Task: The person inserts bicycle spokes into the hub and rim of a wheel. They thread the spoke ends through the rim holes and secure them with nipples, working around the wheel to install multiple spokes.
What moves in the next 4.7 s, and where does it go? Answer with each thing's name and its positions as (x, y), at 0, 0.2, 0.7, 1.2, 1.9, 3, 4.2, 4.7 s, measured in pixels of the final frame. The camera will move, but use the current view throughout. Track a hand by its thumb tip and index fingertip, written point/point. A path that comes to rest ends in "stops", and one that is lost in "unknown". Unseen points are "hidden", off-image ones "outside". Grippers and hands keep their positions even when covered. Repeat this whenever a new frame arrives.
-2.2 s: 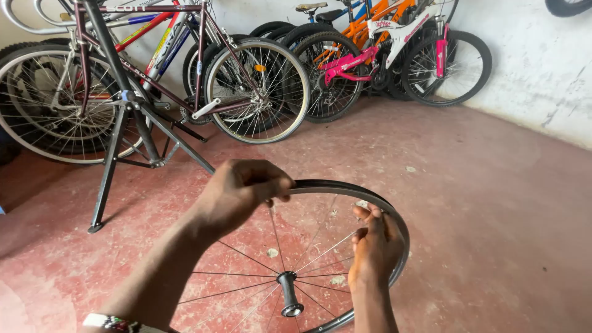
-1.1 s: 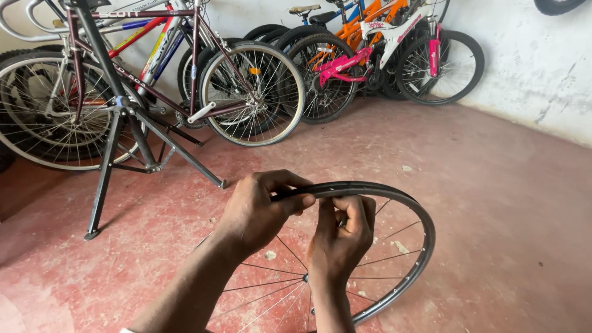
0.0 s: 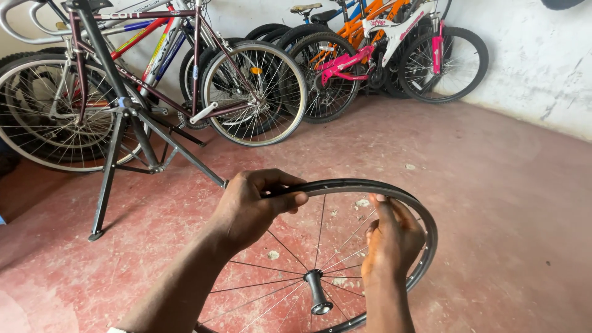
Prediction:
black bicycle wheel: (314, 275) (315, 275) (316, 271) (314, 276) (315, 270) (326, 272) (316, 272) (318, 272)
left hand: (303, 201)/(304, 192) (301, 202)/(303, 192) (300, 198)/(303, 188) (300, 204)/(298, 187) (304, 207)/(284, 207) (324, 202)/(316, 198) (307, 202)/(300, 200) (309, 201)/(304, 200)
right hand: (379, 198)/(378, 197) (380, 200)/(384, 201) (383, 198)/(384, 195) (375, 201)/(382, 206) (385, 205)/(377, 196) (369, 199)/(375, 211) (412, 217)/(409, 211) (415, 214)/(425, 233)

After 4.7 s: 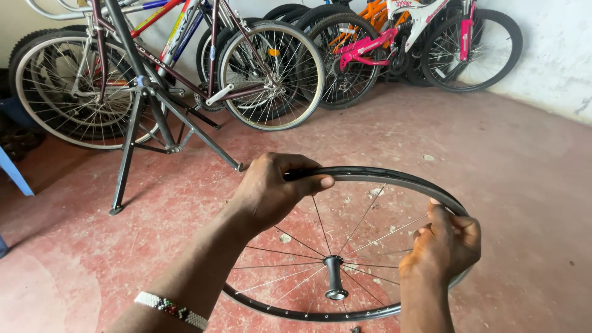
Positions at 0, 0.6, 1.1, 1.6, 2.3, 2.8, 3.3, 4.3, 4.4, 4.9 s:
black bicycle wheel: (335, 257) (331, 258) (317, 261) (317, 262) (317, 260) (320, 261) (319, 260) (311, 253) stops
left hand: (329, 184)/(324, 183) (345, 186)/(339, 167) (339, 180)/(350, 173) (334, 182)/(348, 177) (327, 182)/(341, 176) (333, 186)/(347, 179) (335, 183)/(347, 177) (322, 172)/(327, 160) (316, 170)/(328, 156) (317, 173)/(328, 155)
right hand: (439, 204)/(450, 224) (397, 191)/(400, 190) (345, 191)/(361, 181) (353, 185)/(351, 189) (404, 194)/(397, 190) (414, 199)/(418, 211) (414, 201)/(415, 200) (315, 272)/(325, 276) (320, 277)/(326, 282) (318, 275)/(321, 281)

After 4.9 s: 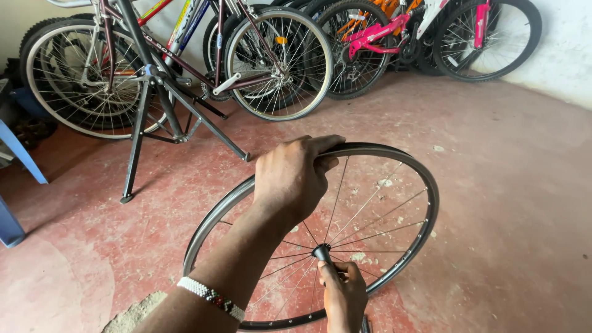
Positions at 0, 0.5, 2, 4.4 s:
black bicycle wheel: (317, 246) (323, 253) (327, 178) (325, 237)
left hand: (328, 162)/(339, 144) (327, 158)/(336, 141) (242, 218)/(252, 220) (297, 226)/(291, 232)
right hand: (326, 266)/(328, 272) (330, 277)/(330, 273) (335, 215)/(341, 204) (259, 324)/(260, 330)

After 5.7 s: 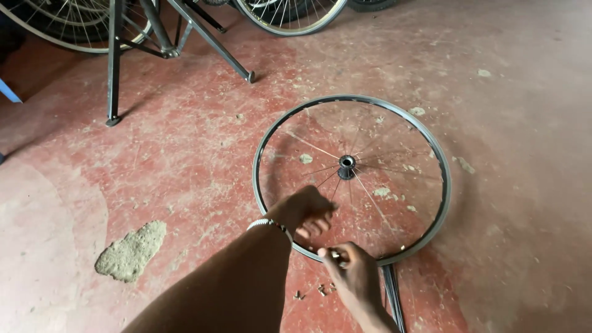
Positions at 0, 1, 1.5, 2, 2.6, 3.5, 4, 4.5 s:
handful of thin spokes: (393, 294) (393, 294) (392, 262) (405, 266) (371, 242) (375, 220) (368, 219) (364, 220)
left hand: (340, 210)/(328, 221) (316, 259)/(311, 264) (339, 274)/(333, 278) (348, 276)/(348, 281) (395, 232)/(401, 230) (378, 211)/(378, 211) stops
right hand: (321, 256)/(330, 257) (386, 274)/(398, 269) (396, 280)/(401, 284) (412, 282)/(409, 287) (379, 243)/(373, 245) (377, 233)/(373, 234) (380, 236)/(371, 237) (383, 240)/(376, 239)

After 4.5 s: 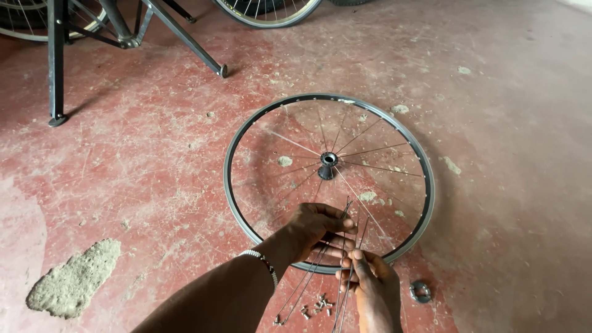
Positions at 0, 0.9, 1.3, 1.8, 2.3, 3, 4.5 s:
handful of thin spokes: (338, 262) (328, 264) (337, 267) (335, 269) (333, 269) (319, 269) (301, 275)
left hand: (348, 223)/(349, 222) (362, 233)/(360, 247) (354, 212)/(364, 236) (348, 214)/(353, 241) (350, 213)/(357, 240) (344, 207)/(349, 239) (339, 222)/(334, 255)
right hand: (358, 257)/(350, 256) (404, 299)/(404, 297) (366, 263)/(357, 268) (368, 290)/(374, 294) (350, 266)/(339, 273) (405, 303)/(422, 294) (329, 306)/(328, 298)

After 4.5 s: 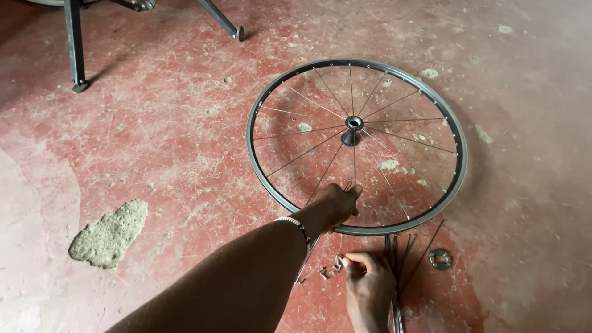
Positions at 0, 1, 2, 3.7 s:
handful of thin spokes: (319, 236) (320, 238) (320, 240) (335, 236)
left hand: (359, 186)/(353, 218) (360, 189)/(352, 219) (358, 188)/(354, 219) (354, 174)/(359, 202)
right hand: (346, 266)/(346, 259) (337, 265)/(343, 256) (342, 272)/(343, 262) (338, 232)/(323, 263)

